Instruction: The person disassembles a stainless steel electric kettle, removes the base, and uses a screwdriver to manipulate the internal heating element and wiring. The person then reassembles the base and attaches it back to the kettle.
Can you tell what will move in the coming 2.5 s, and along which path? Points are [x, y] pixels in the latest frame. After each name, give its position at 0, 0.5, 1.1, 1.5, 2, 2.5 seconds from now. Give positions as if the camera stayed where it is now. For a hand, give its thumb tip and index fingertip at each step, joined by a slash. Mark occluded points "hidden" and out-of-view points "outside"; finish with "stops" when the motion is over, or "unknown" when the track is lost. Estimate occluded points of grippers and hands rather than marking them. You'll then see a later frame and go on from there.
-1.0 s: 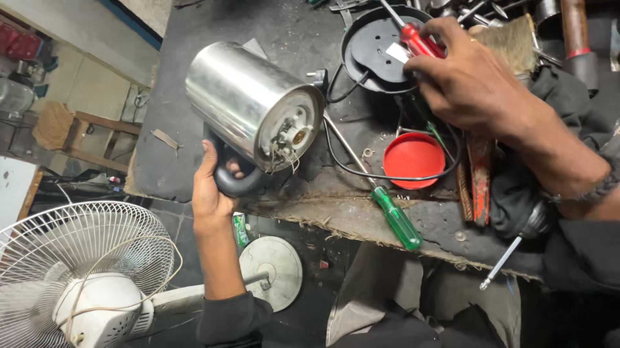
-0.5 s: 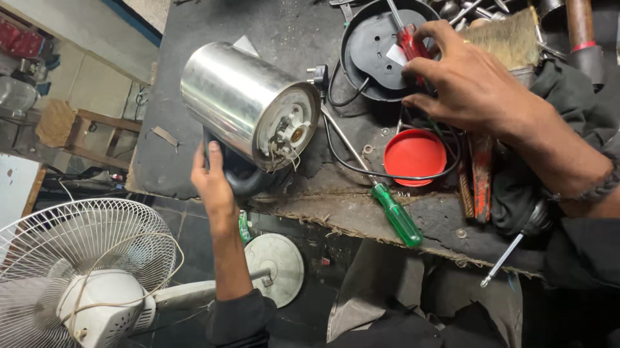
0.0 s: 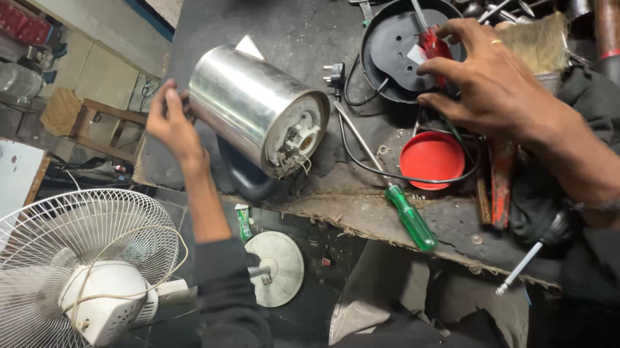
stainless steel electric kettle: [259, 110] [265, 108] [273, 105] [273, 105] [271, 105] [264, 108]
left hand: [165, 73]/[168, 63] [188, 31]/[223, 17] [194, 66]/[211, 52] [194, 62]/[215, 52] [193, 68]/[214, 58] [195, 71]/[213, 65]
right hand: [424, 103]/[420, 67] [398, 123]/[397, 105] [331, 133]/[332, 139] [334, 135]/[337, 127] [330, 137]/[334, 129] [329, 130]/[331, 127]

